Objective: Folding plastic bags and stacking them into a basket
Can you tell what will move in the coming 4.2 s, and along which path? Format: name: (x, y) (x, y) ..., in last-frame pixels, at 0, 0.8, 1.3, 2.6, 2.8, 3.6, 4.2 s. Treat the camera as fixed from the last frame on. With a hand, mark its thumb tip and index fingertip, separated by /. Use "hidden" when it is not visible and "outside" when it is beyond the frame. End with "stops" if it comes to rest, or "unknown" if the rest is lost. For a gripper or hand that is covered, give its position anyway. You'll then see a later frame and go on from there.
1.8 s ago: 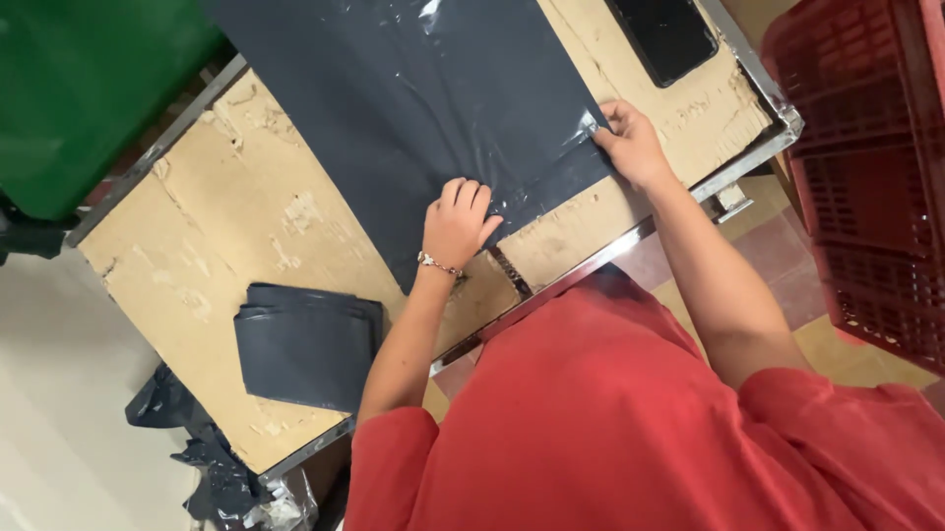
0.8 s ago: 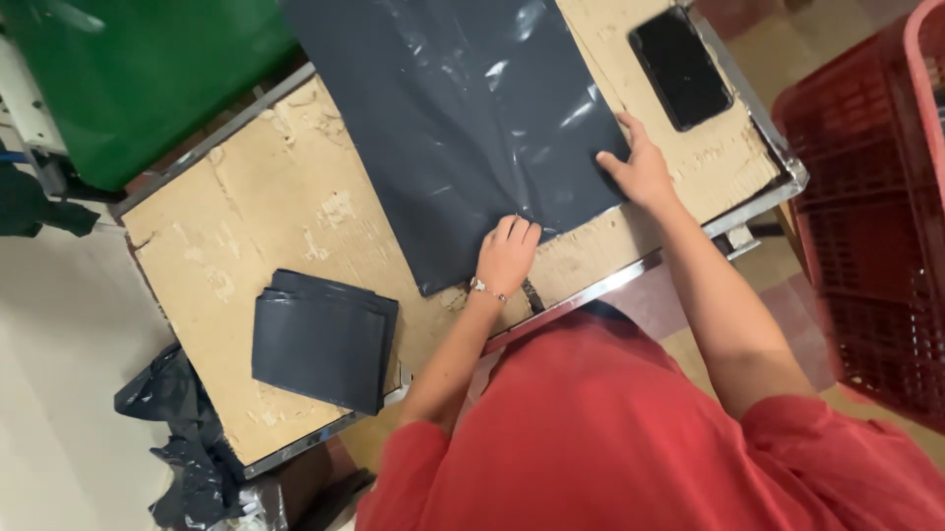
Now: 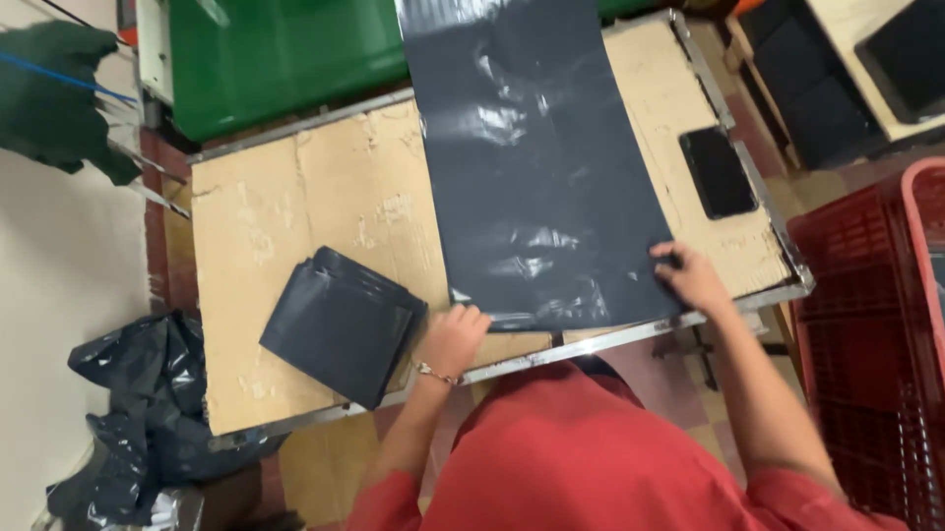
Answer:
large black plastic bag: (532, 155) (523, 111) (550, 336) (550, 336) (550, 336) hidden hidden
large black plastic bag: hidden outside outside (511, 39) (537, 135) (532, 188) (529, 181)
left hand: (482, 324)/(481, 327) (457, 37)/(443, 19) outside (480, 252)/(479, 218) (477, 287)/(477, 253) (481, 355)/(474, 325) (479, 366)/(478, 337)
right hand: (657, 269)/(652, 249) (494, 143)/(489, 137) (501, 130)/(500, 126) (625, 148)/(644, 155) (652, 197)/(663, 198) (637, 255)/(673, 238) (645, 239)/(675, 229)

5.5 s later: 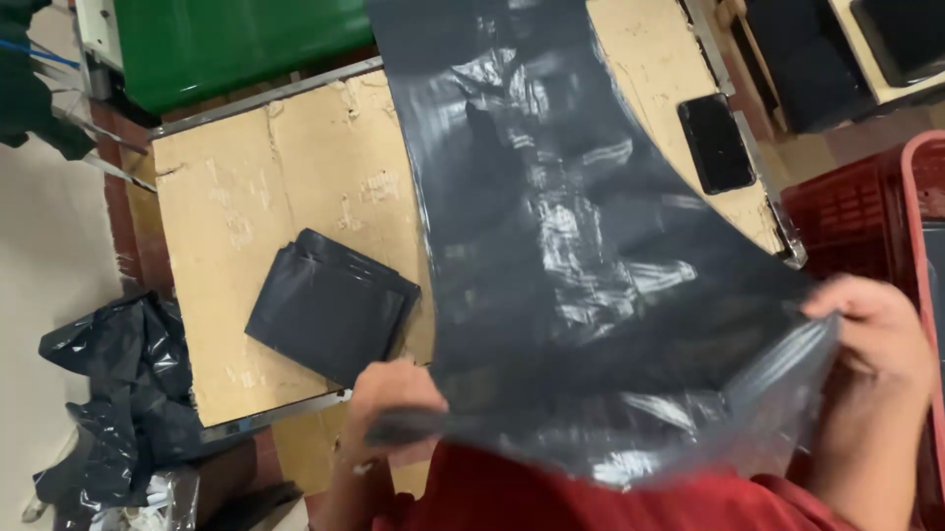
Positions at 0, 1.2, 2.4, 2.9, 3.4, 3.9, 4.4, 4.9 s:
large black plastic bag: (569, 251) (526, 123) (526, 178) (561, 192) (602, 185) (627, 191) (557, 202) (356, 274)
stack of folded black plastic bags: (332, 310) (332, 310) (332, 310) (332, 310) (332, 310) (332, 310) (331, 304) (290, 332)
left hand: (438, 398)/(448, 407) (432, 81)/(394, 57) (464, 222)/(432, 195) (564, 294)/(548, 288) (541, 175)/(525, 178) (584, 181)/(575, 184) (279, 285)/(270, 281) (272, 332)/(295, 312)
right hand: (814, 317)/(806, 301) (567, 4)/outside (638, 196)/(620, 186) (549, 290)/(539, 263) (642, 224)/(623, 230) (643, 177)/(662, 136) (597, 180)/(607, 190) (387, 242)/(381, 243)

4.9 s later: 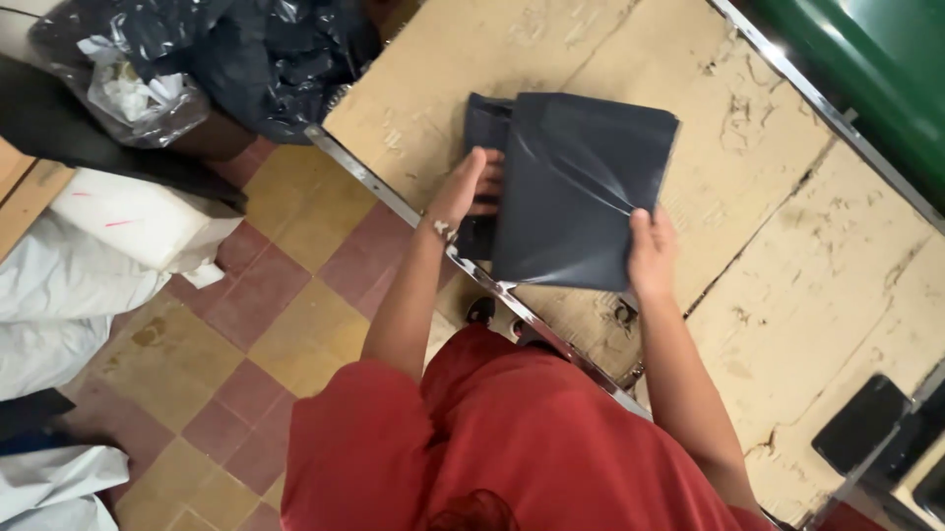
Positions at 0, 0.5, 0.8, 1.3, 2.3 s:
large black plastic bag: (583, 192) (534, 175) (540, 171) (548, 202) outside
stack of folded black plastic bags: (487, 162) (531, 178) (537, 176) (558, 211) outside
left hand: (483, 147)/(500, 150) (466, 194)/(462, 171) (478, 189)/(477, 163) (557, 147)/(562, 119) outside
right hand: (642, 207)/(633, 200) (591, 183)/(583, 176) (500, 256)/(507, 219) (569, 251)/(610, 213) outside

